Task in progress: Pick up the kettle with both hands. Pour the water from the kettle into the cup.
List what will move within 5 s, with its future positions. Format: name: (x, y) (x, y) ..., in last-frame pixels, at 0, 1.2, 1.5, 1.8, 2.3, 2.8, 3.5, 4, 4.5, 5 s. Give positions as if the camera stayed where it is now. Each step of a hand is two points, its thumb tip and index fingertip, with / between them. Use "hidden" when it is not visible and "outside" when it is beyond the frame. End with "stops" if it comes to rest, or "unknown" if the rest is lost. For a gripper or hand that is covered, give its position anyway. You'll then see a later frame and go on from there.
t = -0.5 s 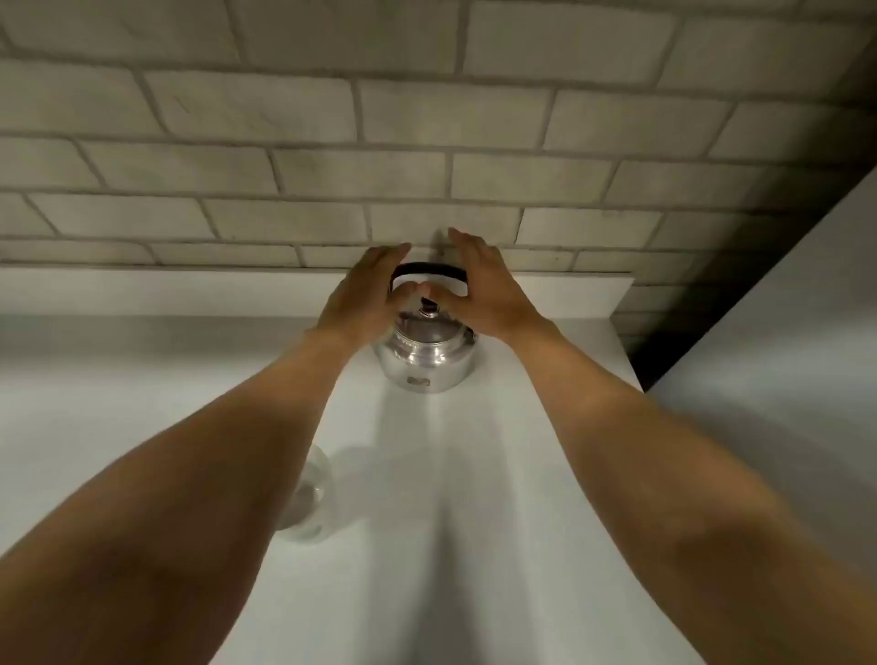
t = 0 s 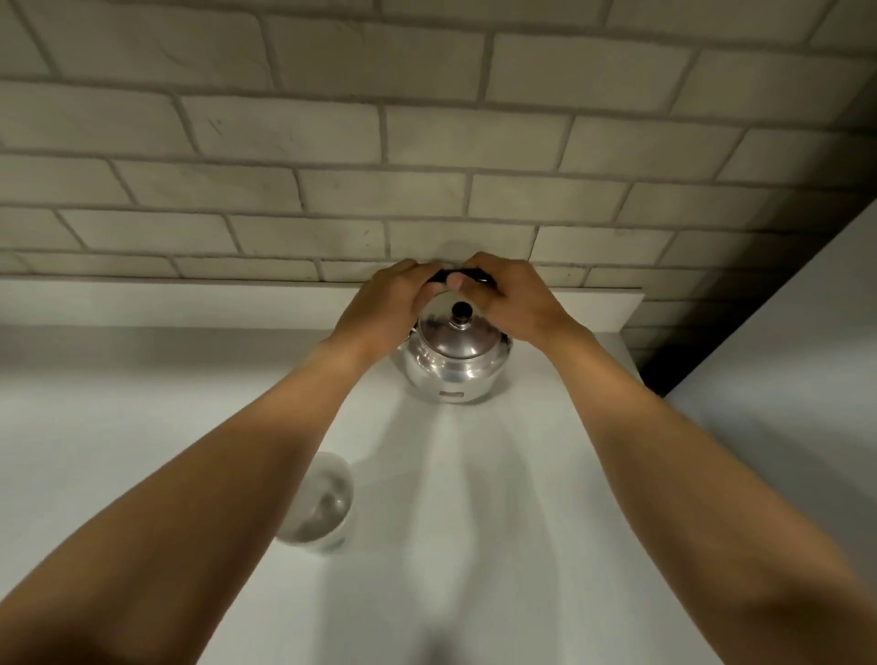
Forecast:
silver metal kettle with black handle: (456, 350) (504, 552) (486, 540) (472, 529) (476, 513) (489, 511) (498, 501) (494, 495) stops
left hand: (442, 280)/(446, 271) (493, 590)/(489, 520) (462, 566)/(452, 509) (441, 552)/(427, 495) (444, 542)/(425, 486) (448, 540)/(427, 484) (452, 532)/(431, 475) (445, 531)/(422, 474) stops
right hand: (452, 276)/(456, 285) (471, 458)/(471, 445) (400, 447)/(413, 428) (341, 454)/(360, 425) (303, 458)/(333, 429) (282, 466)/(326, 438) (280, 463)/(334, 434) (268, 467)/(329, 436) (264, 468)/(324, 435) (260, 468)/(322, 432)

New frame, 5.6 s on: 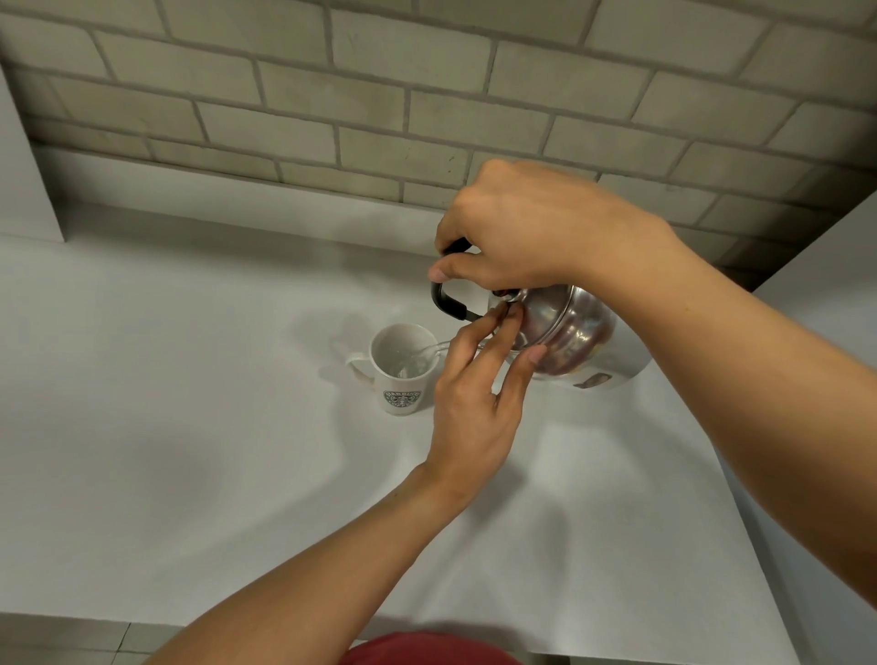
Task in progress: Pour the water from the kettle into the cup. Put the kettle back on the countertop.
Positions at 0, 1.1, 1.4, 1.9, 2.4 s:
silver metal kettle with black handle: (569, 319) (546, 356) (555, 368) (548, 285) (496, 271)
left hand: (525, 349)/(509, 307) (529, 375)/(523, 336) (517, 318)/(494, 313) (524, 230)/(538, 210) (469, 215)/(483, 202)
right hand: (424, 267)/(459, 262) (496, 264)/(498, 258) (558, 274)/(553, 267) (571, 221)/(559, 214) (546, 226)/(532, 226)

